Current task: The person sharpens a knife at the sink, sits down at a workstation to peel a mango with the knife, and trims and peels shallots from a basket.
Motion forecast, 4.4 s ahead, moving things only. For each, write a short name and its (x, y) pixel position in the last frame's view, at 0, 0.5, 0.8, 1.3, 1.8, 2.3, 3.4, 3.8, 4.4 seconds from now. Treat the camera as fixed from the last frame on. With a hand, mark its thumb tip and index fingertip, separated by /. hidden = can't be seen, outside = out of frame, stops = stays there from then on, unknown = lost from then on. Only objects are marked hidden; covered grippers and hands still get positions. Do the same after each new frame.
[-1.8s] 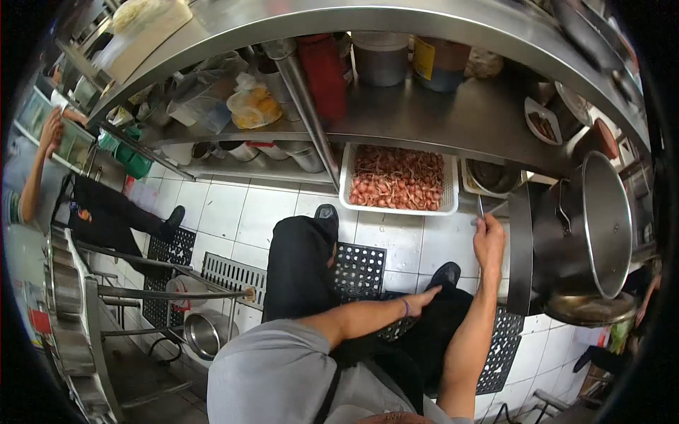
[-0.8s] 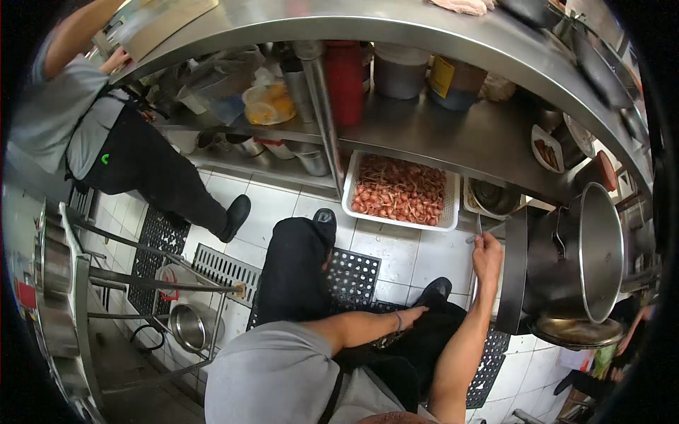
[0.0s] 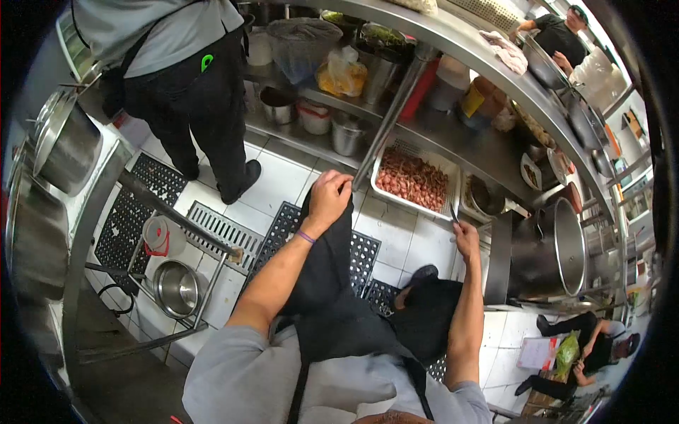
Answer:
small metal knife: (454, 214) (415, 189) (399, 187) (412, 192) (402, 183) (375, 72) hidden hidden (380, 36)
left hand: (348, 182)/(349, 178) (326, 183)/(327, 179) (320, 165)/(319, 159) (356, 63)/(356, 53) (341, 58)/(337, 56) (333, 40)/(337, 40) (334, 39)/(332, 36) (304, 50)/(315, 59) (338, 77)/(327, 68)
right hand: (456, 225)/(456, 231) (408, 206)/(408, 202) (397, 196)/(399, 191) (407, 198)/(409, 200) (401, 186)/(401, 186) (370, 84)/(370, 86) (357, 38)/(361, 32) (352, 28)/(358, 23) (373, 45)/(375, 44)

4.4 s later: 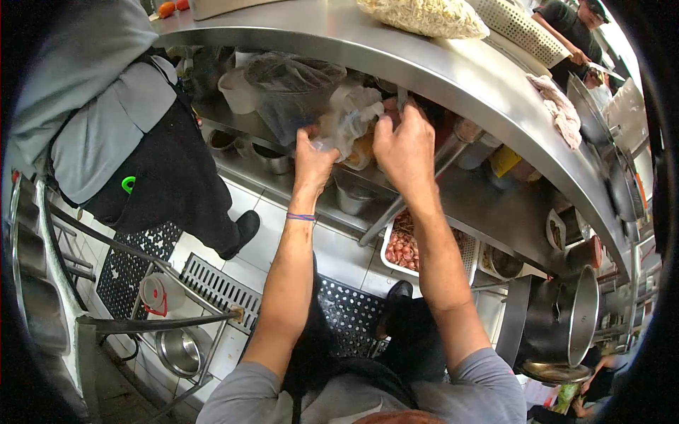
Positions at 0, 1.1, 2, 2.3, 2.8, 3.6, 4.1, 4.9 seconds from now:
small metal knife: (402, 101) hidden hidden hidden hidden (342, 135) (339, 123) (347, 114)
clear plastic bag of mango pieces: (349, 125) (338, 128) (337, 123) (341, 129) (339, 142) (338, 147) (342, 134) (342, 127)
left hand: (339, 148)/(324, 133) (295, 125)/(310, 117) (344, 160)/(339, 142) (354, 177)/(358, 169) (349, 175)/(350, 190) (335, 181)/(335, 170) (341, 169)/(332, 159) (343, 158)/(331, 144)
right hand: (391, 117)/(393, 112) (370, 136)/(371, 133) (333, 111)/(343, 102) (345, 118)/(353, 110) (346, 145)/(352, 130) (344, 160)/(351, 142) (358, 134)/(360, 124) (374, 145)/(384, 139)

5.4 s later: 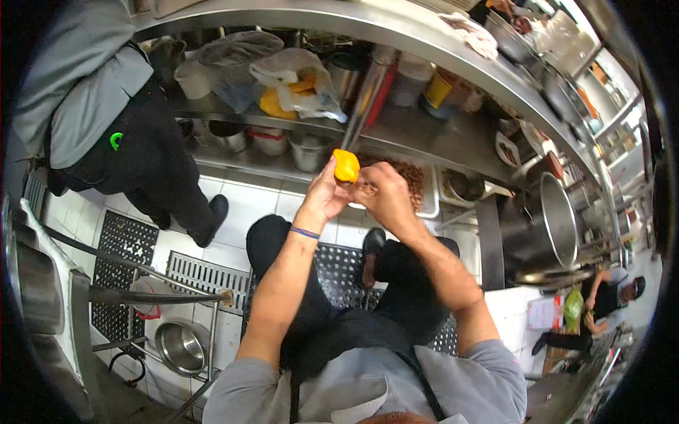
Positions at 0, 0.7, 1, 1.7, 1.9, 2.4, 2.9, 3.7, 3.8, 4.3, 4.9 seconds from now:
small metal knife: (363, 182) (436, 178) (459, 176) (426, 157) (427, 158) (439, 163) (467, 154) (468, 164) (467, 163) (475, 152) (470, 149)
yellow mango slice: (346, 165) (392, 194) (411, 186) (401, 161) (400, 163) (397, 164) (405, 162) (430, 167) (426, 165) (430, 158) (439, 147)
left hand: (332, 158)/(349, 161) (392, 198)/(390, 184) (407, 190)/(408, 177) (390, 149)/(400, 162) (388, 148)/(404, 165) (376, 145)/(400, 160) (378, 127)/(420, 140) (395, 132)/(438, 131) (392, 131)/(437, 130) (409, 134)/(449, 128) (446, 93)/(461, 112)
right hand: (363, 184)/(369, 175) (572, 374)/(580, 361) (447, 188)/(440, 184) (415, 165)/(412, 163) (412, 164)/(411, 161) (417, 176)/(418, 171) (454, 179)/(455, 176) (469, 175)/(464, 184) (468, 176)/(464, 182) (471, 165)/(469, 178) (473, 170)/(468, 169)

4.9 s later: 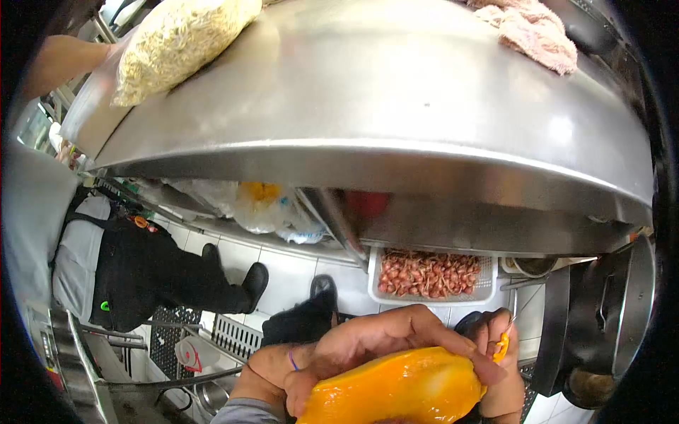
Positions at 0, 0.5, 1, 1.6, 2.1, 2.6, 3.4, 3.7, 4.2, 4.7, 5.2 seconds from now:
small metal knife: (513, 307) (534, 283) (526, 275) (535, 278) (522, 309) (527, 288) (461, 271) (474, 258) (483, 264) hidden hidden
yellow mango slice: (393, 390) (368, 372) (367, 364) (383, 378) (408, 376) (413, 284) (444, 302) (451, 291) (452, 292) (446, 287) (429, 288)
left hand: (385, 356)/(464, 340) (286, 338)/(468, 333) (264, 289)/(462, 319) (300, 334)/(460, 347) (387, 417)/(467, 358) (414, 306)/(434, 281) (420, 283)/(423, 282) (411, 303)/(411, 301) (440, 289)/(443, 278) (438, 291)/(437, 279) (423, 296)/(425, 281)
right hand: (496, 367)/(494, 352) (506, 354)/(503, 340) (510, 334)/(502, 321) (514, 333)/(504, 320) (510, 335)/(501, 323) (494, 319)/(491, 306) (446, 278)/(448, 274) (470, 271)/(468, 269) (480, 278)/(477, 273) (488, 271)/(487, 268) (447, 294)/(447, 282)

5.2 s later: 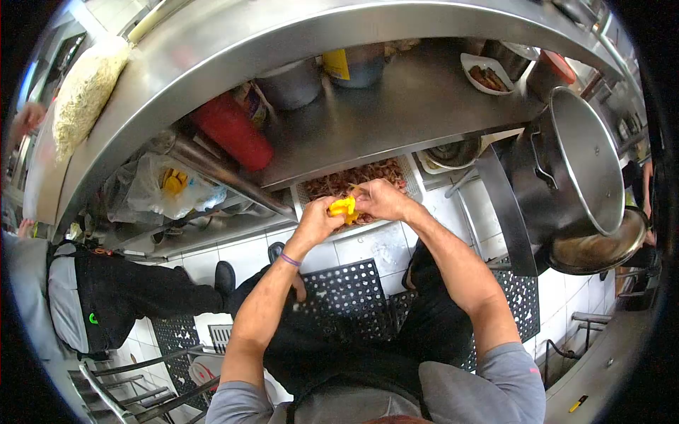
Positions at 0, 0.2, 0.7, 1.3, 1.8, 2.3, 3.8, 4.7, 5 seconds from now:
small metal knife: hidden hidden hidden (395, 162) (378, 166) (377, 170) (376, 167) (378, 185) (369, 191)
yellow mango slice: (343, 208) (343, 207) (338, 209) (253, 235) (172, 331) (189, 337) (228, 349) (198, 332) (255, 330)
left hand: (342, 217)/(340, 204) (341, 216)/(338, 204) (335, 214)/(335, 207) (246, 239)/(250, 224) (166, 342)/(176, 331) (188, 347)/(195, 335) (220, 356)/(224, 350) (182, 354)/(186, 348) (246, 306)/(252, 286)
right hand: (359, 205)/(357, 196) (359, 205)/(356, 195) (355, 199)/(357, 189) (388, 180)/(393, 174) (376, 183)/(382, 179) (379, 182)/(381, 178) (370, 185)/(375, 179) (363, 183)/(362, 182) (354, 188)/(352, 186)

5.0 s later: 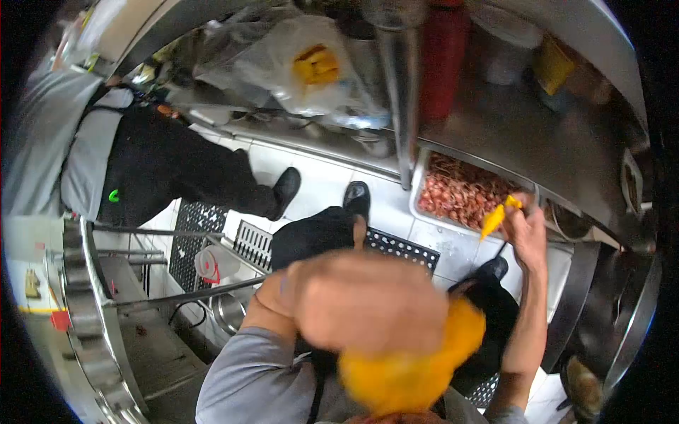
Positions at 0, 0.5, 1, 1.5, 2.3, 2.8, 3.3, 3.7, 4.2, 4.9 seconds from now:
small metal knife: (520, 220) (509, 275) (492, 324) (516, 421) hidden hidden hidden hidden (537, 351) (500, 364)
yellow mango slice: (412, 366) (461, 221) (514, 301) (565, 406) (505, 368) hidden hidden hidden hidden hidden
left hand: (409, 325)/(433, 305) (461, 227)/(470, 224) (502, 260)/(492, 265) (498, 266)/(499, 254) (478, 261)/(487, 248) (498, 304)/(502, 280) (508, 340)/(518, 317) (498, 303)/(508, 281) (336, 254)/(350, 248) (317, 274)/(327, 267)
right hand: (509, 207)/(507, 202) (472, 220)/(461, 216) (513, 305)/(507, 299) (554, 411)/(551, 404) (493, 376)/(488, 368) unknown

